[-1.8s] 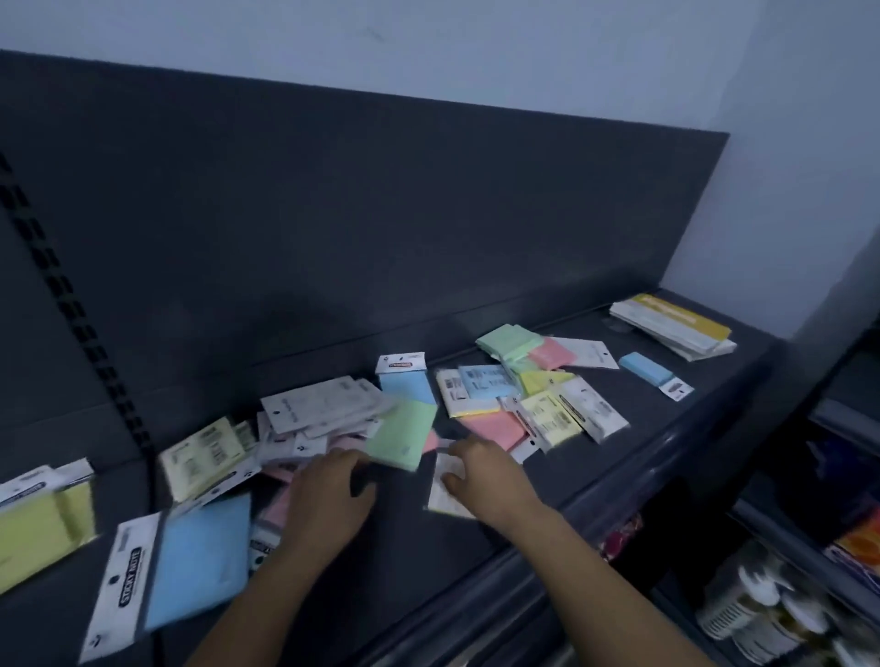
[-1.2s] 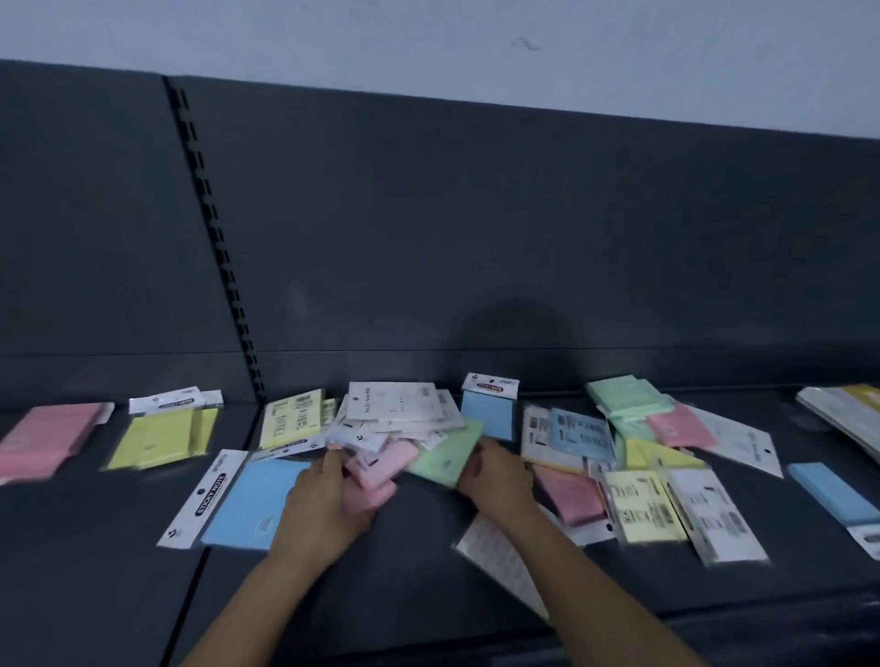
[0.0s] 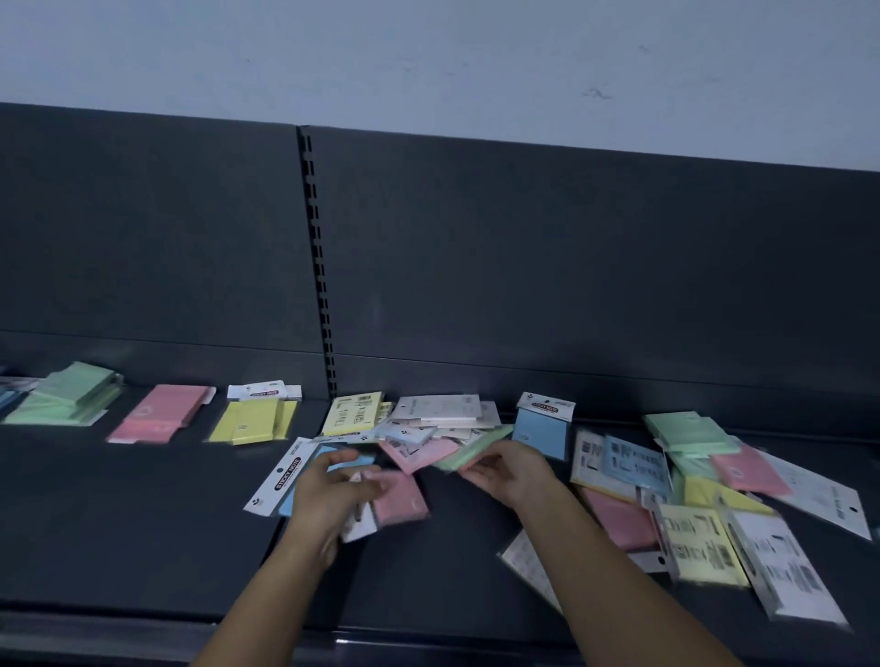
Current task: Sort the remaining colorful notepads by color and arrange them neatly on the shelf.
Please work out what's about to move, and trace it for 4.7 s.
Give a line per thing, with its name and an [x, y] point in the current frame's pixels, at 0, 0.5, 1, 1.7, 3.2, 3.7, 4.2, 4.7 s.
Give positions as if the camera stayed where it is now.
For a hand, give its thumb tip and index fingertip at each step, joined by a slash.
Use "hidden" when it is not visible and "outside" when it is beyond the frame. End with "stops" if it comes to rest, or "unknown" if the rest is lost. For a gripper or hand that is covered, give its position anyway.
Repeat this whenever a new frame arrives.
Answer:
pink sticky note pack: [392, 498] [329, 467] [140, 535] [70, 421] [129, 409] stops
small pink sticky note pack: hidden [377, 494] [191, 519] [134, 417] [166, 397] stops
large green sticky note pack: [474, 448] [464, 476] stops
wide yellow sticky note pack: [352, 413] [352, 413] [352, 413] [352, 413] [352, 413] [351, 411] [301, 395] [249, 403]
narrow yellow sticky note pack: hidden hidden hidden hidden hidden hidden [354, 419] [332, 377]
left hand: [386, 488]/[363, 456] [320, 454]/[285, 440] [141, 483]/[139, 470] [54, 428]/[41, 416] [252, 426]/[263, 382] [317, 430]/[329, 427] [285, 359]/[282, 361] [228, 365]/[225, 365]
right hand: [475, 459]/[471, 445] [378, 488]/[372, 474] [188, 489]/[170, 490] [146, 408]/[134, 402] [278, 430]/[283, 412] [381, 468]/[369, 452] [369, 437]/[363, 403] [337, 376]/[343, 357]

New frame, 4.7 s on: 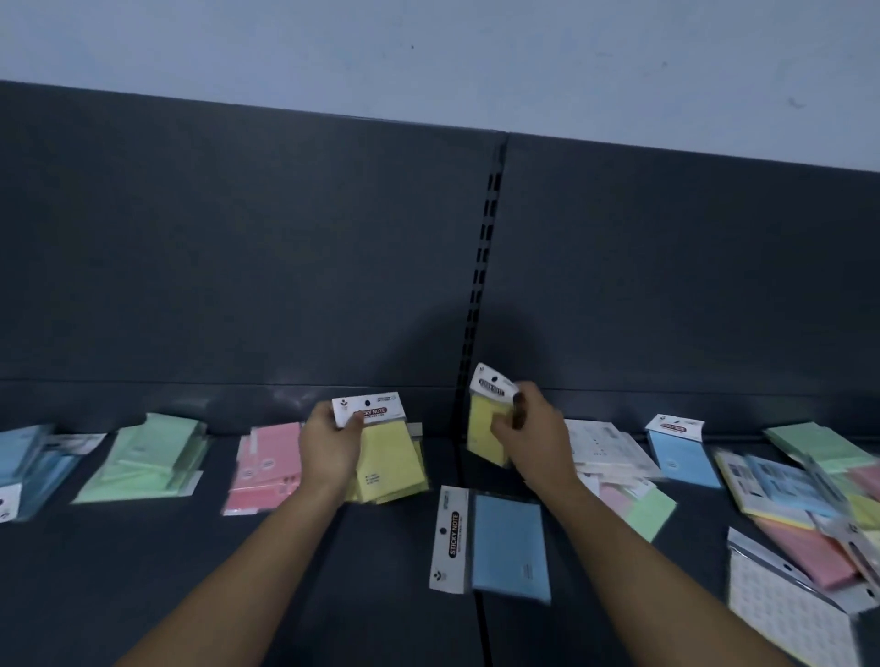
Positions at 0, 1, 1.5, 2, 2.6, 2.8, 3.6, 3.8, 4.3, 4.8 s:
wide yellow sticky note pack: [385, 451] [371, 487] stops
narrow yellow sticky note pack: [488, 418] [391, 448] stops
large blue sticky note pack: [500, 546] [500, 546] [520, 550] [516, 545] [540, 555] [539, 555] [522, 537] [509, 541] [294, 594] outside
square blue sticky note pack: [682, 455] [682, 455] [682, 455] [682, 455] [682, 455] [682, 455] [650, 452] [648, 452] [428, 512] outside
left hand: [357, 409]/[352, 409] [377, 456]/[391, 435] [518, 521]/[508, 481] [558, 598]/[478, 499] [555, 604]/[487, 512] [546, 604]/[493, 523] [501, 530]/[483, 521] [465, 522]/[464, 524] [280, 617]/[268, 566] outside
right hand: [497, 417]/[501, 395] [416, 450]/[436, 421] [560, 527]/[543, 510] [624, 591]/[603, 570] [703, 518]/[693, 501] [711, 492]/[711, 478] [651, 456]/[675, 443] [654, 443]/[655, 445] [432, 451]/[433, 460] outside

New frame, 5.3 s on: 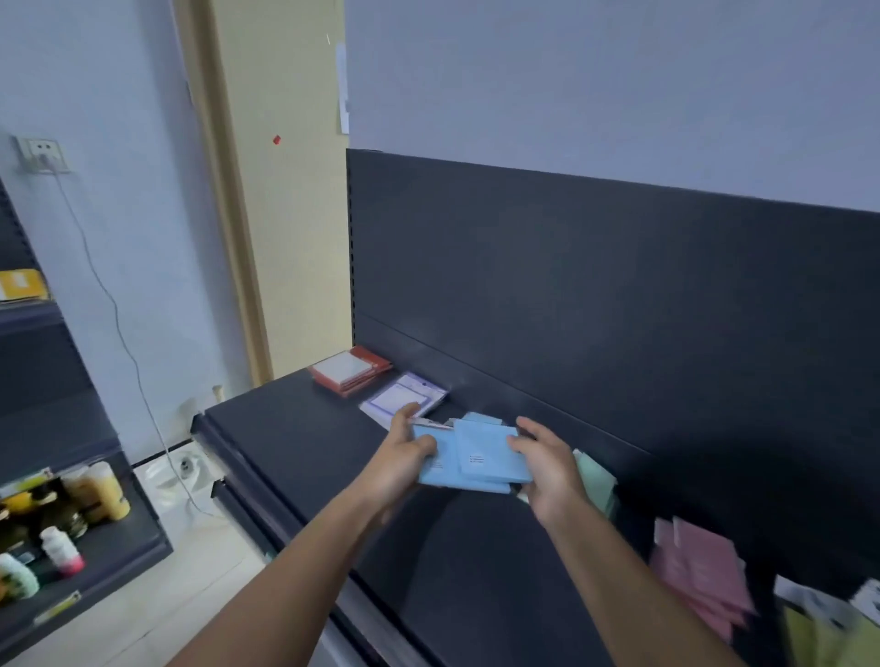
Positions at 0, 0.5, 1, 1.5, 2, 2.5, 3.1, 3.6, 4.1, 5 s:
large blue sticky note pack: [443, 459] [456, 425] [459, 426] [449, 420] stops
square blue sticky note pack: [491, 451] [486, 432] [479, 426] stops
left hand: [429, 447]/[423, 402] [456, 418]/[457, 395] [454, 408]/[460, 402] [660, 585]/[681, 594] unknown
right hand: [508, 440]/[512, 416] [490, 422]/[501, 408] [485, 410]/[505, 395] [694, 608]/[720, 585] unknown

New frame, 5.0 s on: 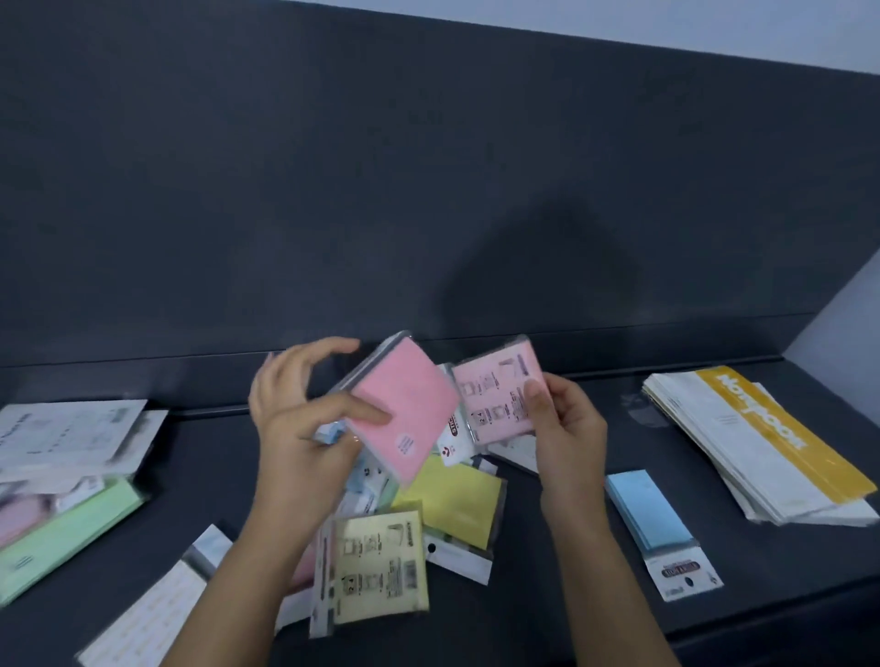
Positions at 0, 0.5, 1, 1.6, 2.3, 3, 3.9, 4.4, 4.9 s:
pink sticky note pack with white back: [400, 407] [1, 517] hidden outside outside outside stops
small pink sticky note pack with printed back: [496, 393] [202, 444] outside outside outside hidden hidden hidden hidden
red-bordered white notepad: [66, 435] [66, 435] [66, 435] [66, 435] [66, 435] [66, 435] [61, 432] outside outside
left hand: [361, 424]/[390, 406] outside unknown
right hand: [529, 383]/[524, 378] [221, 461]/[212, 442] outside outside outside outside [6, 578]/[42, 520] [10, 520]/[38, 465] outside

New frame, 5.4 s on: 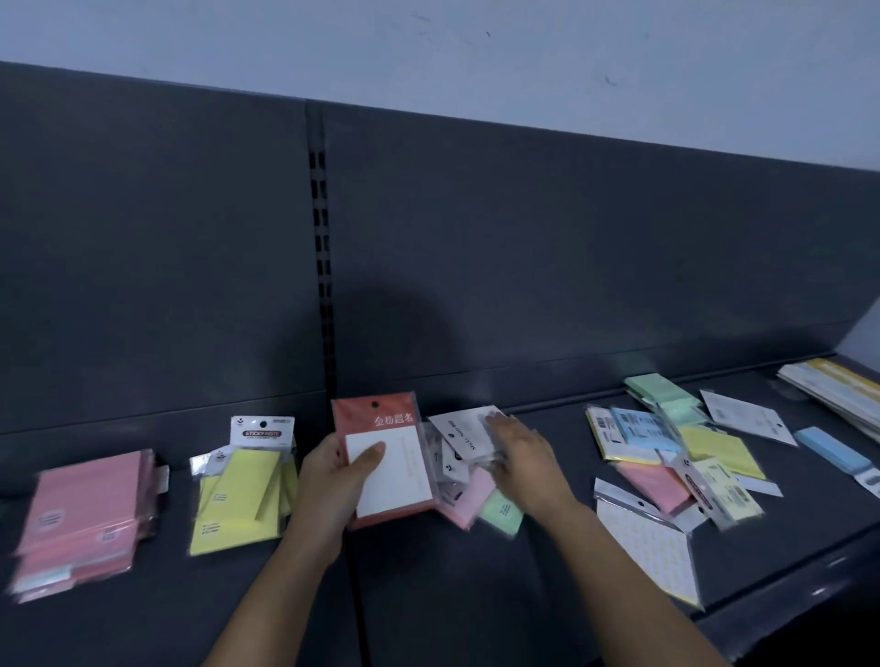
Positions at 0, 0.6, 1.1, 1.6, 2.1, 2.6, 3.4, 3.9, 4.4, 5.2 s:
red-bordered white notepad: [385, 459] [330, 501] outside hidden hidden hidden outside hidden hidden hidden
red-bordered white notepad: [469, 432] [482, 392] outside hidden hidden hidden outside hidden hidden hidden
left hand: [380, 443]/[378, 433] [309, 484]/[306, 474] outside unknown
right hand: [491, 460]/[483, 414] [501, 386]/[499, 386] outside unknown

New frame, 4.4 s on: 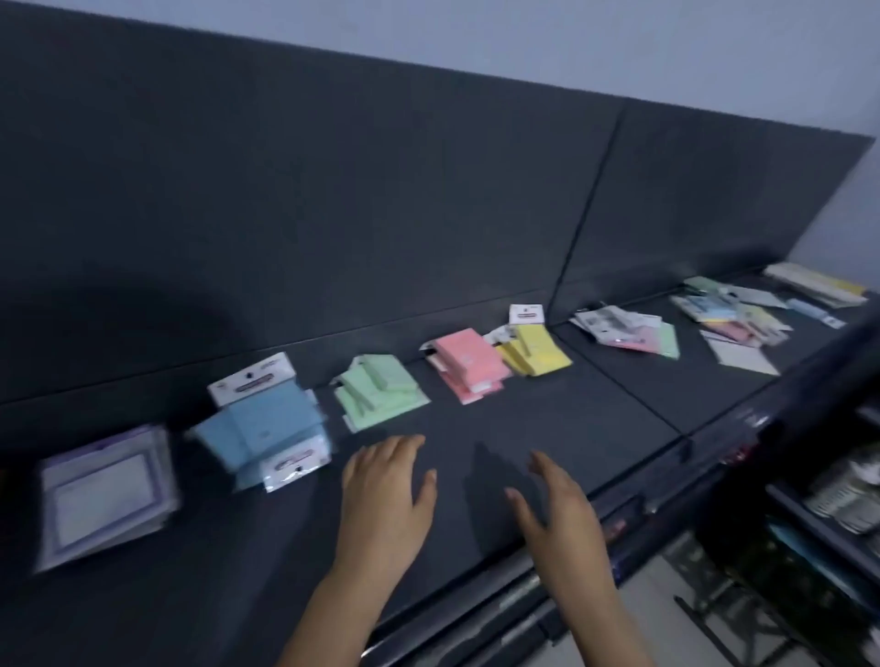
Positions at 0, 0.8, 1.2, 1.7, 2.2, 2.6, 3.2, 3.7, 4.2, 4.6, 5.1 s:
small green sticky note pack: [703, 283] [703, 283] [703, 283] [703, 283] [703, 283] [703, 283] [710, 280] [704, 270] [660, 294] [666, 398] [654, 592]
small green sticky note pack: hidden hidden [714, 293] [714, 293] [714, 293] [714, 293] [710, 298] [701, 294] [693, 280] [672, 359] [630, 479]
left hand: [432, 458]/[425, 421] [712, 423]/[692, 390] [717, 355]/[705, 334] [729, 313]/[720, 305] [727, 285]/[708, 284] [721, 284]/[705, 287] [722, 280]/[701, 283] [702, 269]/[705, 266] [675, 290]/[664, 291] [688, 400]/[693, 400] [697, 619]/[697, 605]
right hand: [505, 484]/[527, 444] [824, 486]/[829, 454] [801, 390]/[803, 367] [815, 335]/[811, 320] [788, 307]/[780, 296] [765, 299]/[756, 289] [726, 276]/[716, 277] [711, 276]/[704, 276] [713, 277]/[703, 266] [706, 351]/[683, 342] [670, 467]/[651, 442]

